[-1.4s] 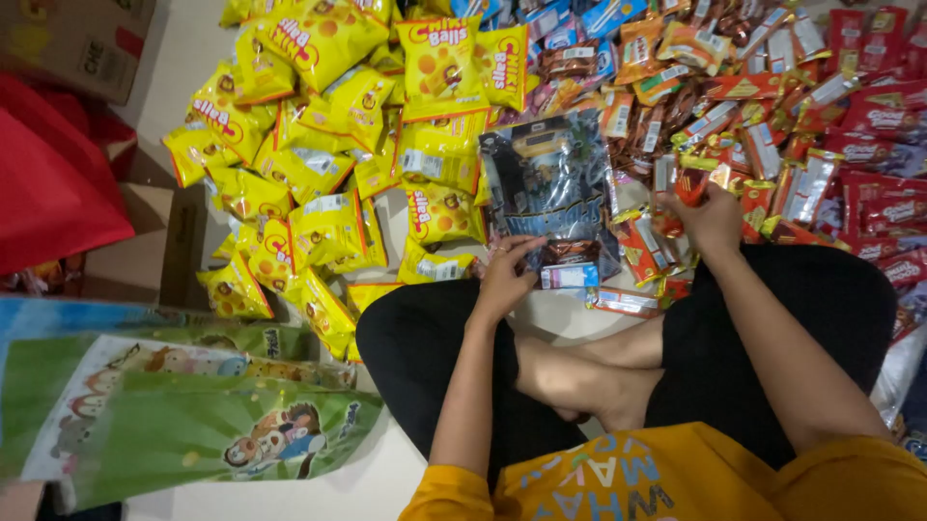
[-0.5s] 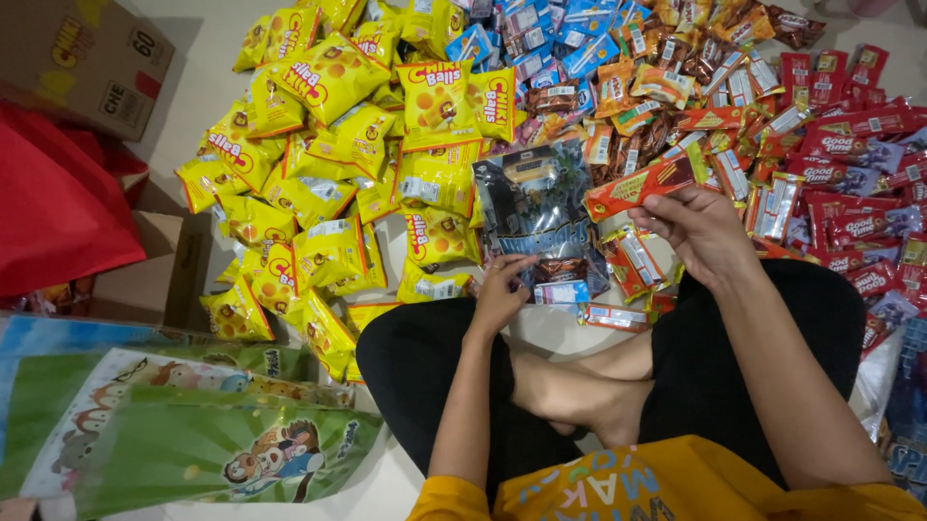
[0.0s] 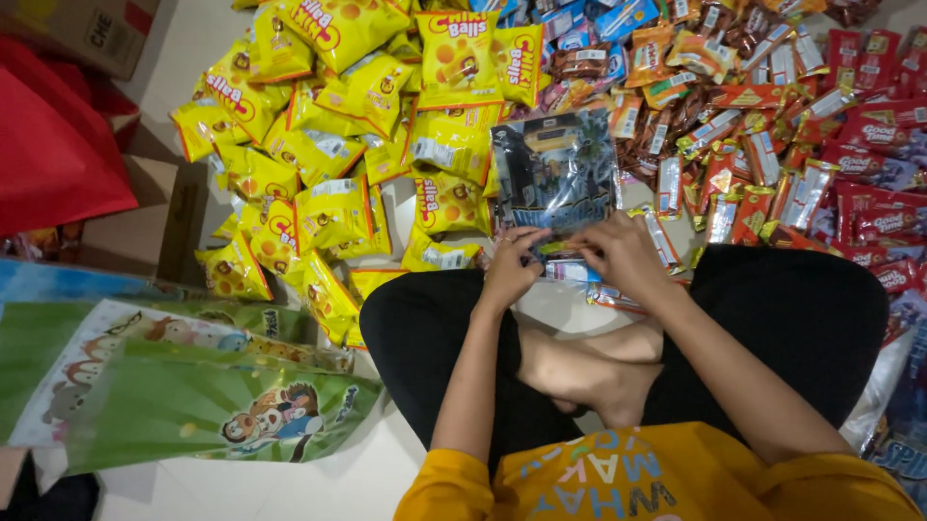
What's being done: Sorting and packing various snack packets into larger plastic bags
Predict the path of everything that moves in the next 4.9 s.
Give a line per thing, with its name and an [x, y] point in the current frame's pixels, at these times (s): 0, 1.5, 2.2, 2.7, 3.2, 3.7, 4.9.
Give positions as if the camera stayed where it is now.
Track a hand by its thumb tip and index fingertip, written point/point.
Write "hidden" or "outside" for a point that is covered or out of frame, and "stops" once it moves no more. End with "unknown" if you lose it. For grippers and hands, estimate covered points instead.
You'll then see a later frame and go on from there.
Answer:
Spider-Man plastic goodie bag: [555, 188] [574, 190] [564, 194] [556, 190] stops
red Good Time cookie packet: hidden [872, 201] [749, 149] [650, 172] [563, 250] [560, 243] hidden
right hand: [578, 255]/[573, 245] [855, 204]/[878, 204] [765, 171]/[767, 157] [670, 194]/[670, 178] [581, 252]/[571, 250] [566, 247]/[567, 239] [626, 193]/[633, 184]

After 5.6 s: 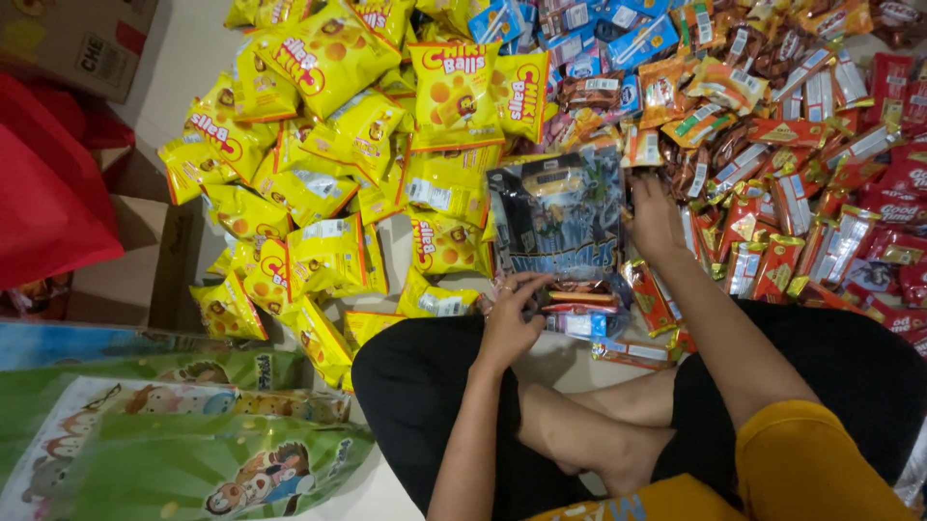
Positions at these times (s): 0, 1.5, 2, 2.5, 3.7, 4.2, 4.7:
small pink candy: hidden [666, 248] [671, 257] [584, 297] hidden hidden hidden
small dark candy: hidden [695, 251] [737, 246] [632, 278] [627, 260] [624, 279] [621, 284]
right hand: [622, 212]/[631, 185] [698, 251]/[666, 225] [685, 254]/[695, 232] [597, 292]/[605, 269] [639, 272]/[631, 252] [629, 299]/[632, 267] [620, 302]/[635, 252]

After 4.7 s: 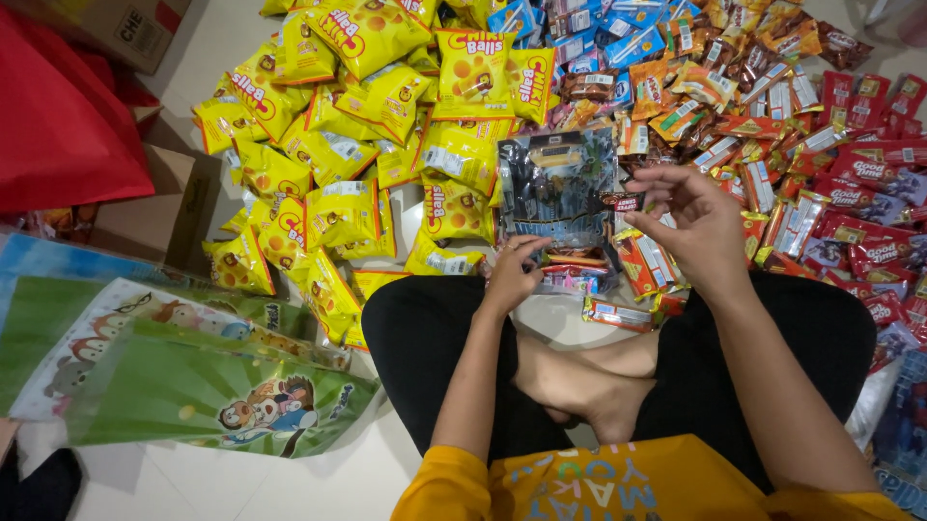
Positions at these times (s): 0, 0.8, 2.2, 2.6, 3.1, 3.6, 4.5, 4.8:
Spider-Man plastic goodie bag: [559, 203] [558, 209] [570, 209] [575, 208] [579, 217] [570, 198] stops
small dark candy: [624, 203] [604, 246] hidden hidden hidden hidden hidden hidden
yellow Chiki Balls packet: [458, 208] [458, 208] [469, 195] [486, 179] [514, 175] [586, 246] [583, 259] [580, 263]
left hand: [537, 274]/[551, 239] [538, 277]/[551, 241] [453, 198]/[423, 167] [478, 184]/[452, 170] [511, 194]/[485, 169] [567, 243]/[580, 216] [530, 253]/[540, 232] [542, 253]/[535, 254]
right hand: [622, 218]/[637, 173] [609, 251]/[603, 239] [616, 272]/[604, 257] [620, 276]/[607, 260] [616, 271]/[606, 257] [618, 279]/[616, 257] [615, 285]/[617, 261] [618, 283]/[617, 268]

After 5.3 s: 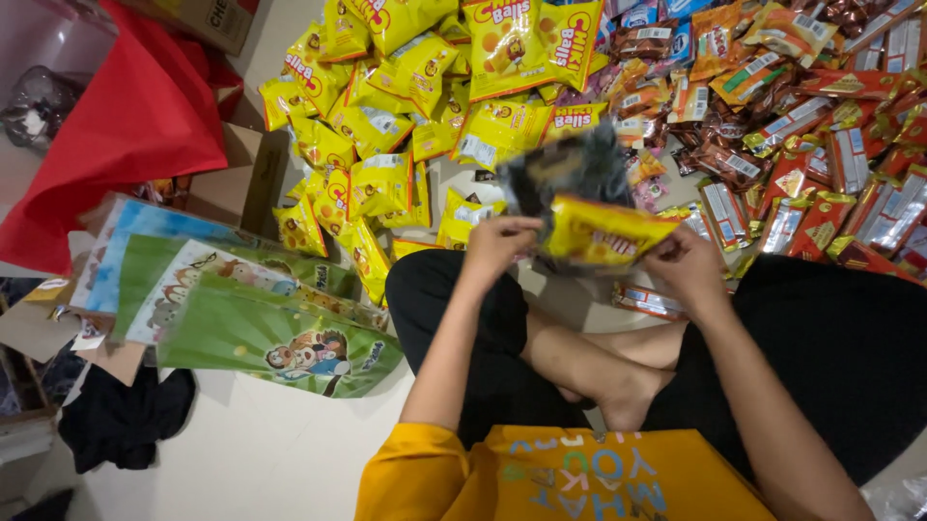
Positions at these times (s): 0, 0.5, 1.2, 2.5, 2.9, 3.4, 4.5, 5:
Spider-Man plastic goodie bag: [572, 188] [575, 187] [588, 196] [316, 352] [293, 368] stops
yellow Chiki Balls packet: [605, 234] [565, 202] hidden [303, 378] [313, 385] stops
Spider-Man plastic goodie bag: hidden hidden hidden hidden hidden outside outside [915, 207]
left hand: [535, 239]/[540, 227] [462, 197]/[473, 178] [531, 235]/[534, 229] [282, 367]/[255, 377] [252, 403]/[230, 422] [476, 269]/[456, 252] [534, 296]/[540, 272] [535, 293]/[531, 258]
right hand: [645, 261]/[647, 243] [653, 198]/[654, 136] [612, 153]/[611, 114] outside [768, 213]/[773, 210] outside outside [757, 291]/[709, 276]

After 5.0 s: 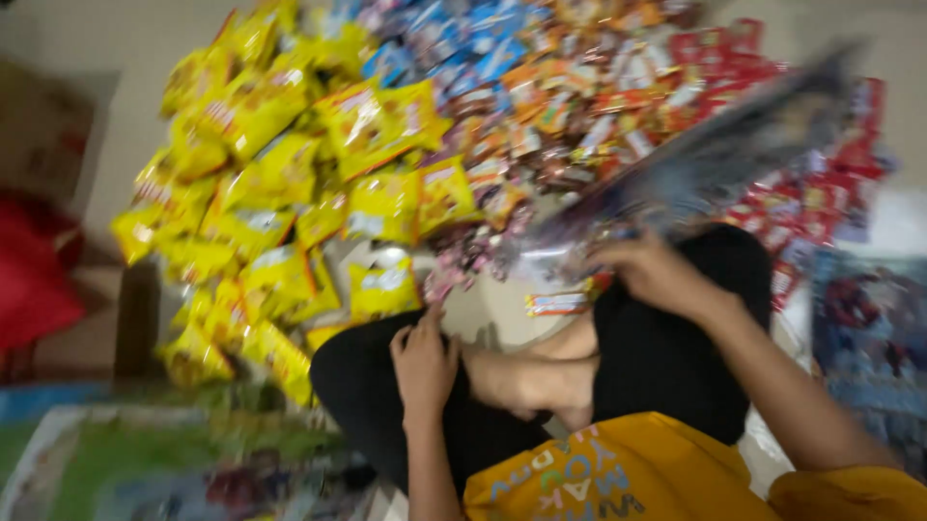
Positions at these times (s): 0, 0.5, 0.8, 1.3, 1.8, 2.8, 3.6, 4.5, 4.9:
Spider-Man plastic goodie bag: [681, 174] [525, 264] [504, 240] [495, 251] [501, 252] [451, 230] [442, 210] [449, 233] [438, 232]
small blue and pink milk carton: hidden hidden hidden hidden hidden hidden [491, 112] [471, 259] [485, 271]
left hand: [455, 336]/[440, 305] [462, 337]/[449, 282] [498, 328]/[480, 283] [472, 306]/[466, 285] [487, 306]/[463, 270] [459, 298]/[465, 269] [446, 275]/[447, 234] [460, 288]/[454, 245] [457, 285]/[452, 242]
right hand: [621, 269]/[584, 270] [566, 262]/[549, 265] [576, 264]/[583, 260] [568, 303]/[561, 299] [553, 296]/[555, 281] [534, 293]/[510, 260] [511, 133]/[514, 91] [487, 274]/[477, 243] [495, 278]/[495, 259]

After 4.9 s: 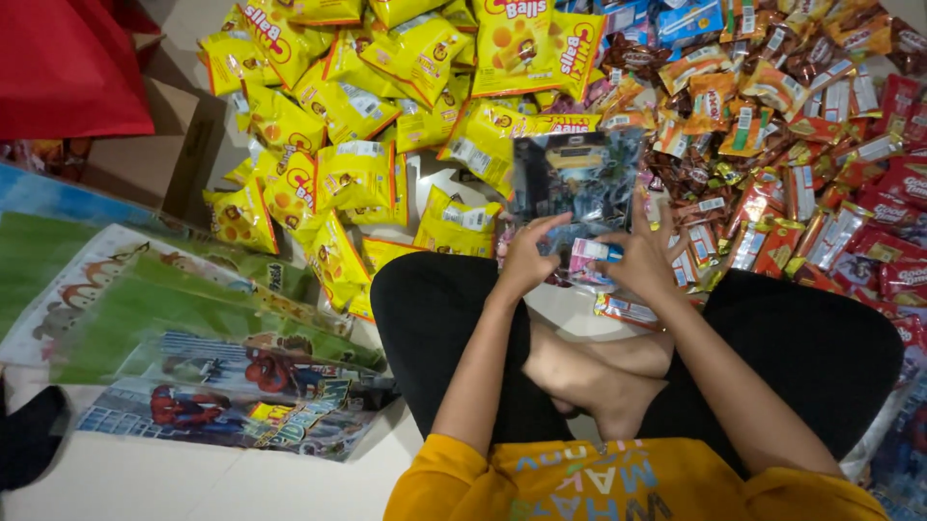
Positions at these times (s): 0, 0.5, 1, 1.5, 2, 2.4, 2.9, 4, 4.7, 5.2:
Spider-Man plastic goodie bag: [577, 200] [587, 203] [589, 205] [591, 201] [588, 203] [590, 198] [591, 198] [598, 202] [594, 204] [590, 198]
brown snack packet: hidden hidden [691, 210] [695, 175] [664, 177] [592, 217] [580, 263] [583, 271] stops
orange wafer bar: hidden hidden hidden hidden hidden hidden hidden [774, 232] [684, 199] [642, 199]
right hand: [593, 266]/[599, 246] [598, 252]/[592, 243] [699, 226]/[690, 199] [705, 181]/[709, 167] [667, 173]/[667, 176] [596, 229]/[605, 209] [597, 270]/[594, 258] [740, 242]/[788, 234] [708, 190]/[710, 195] [661, 209]/[668, 215]

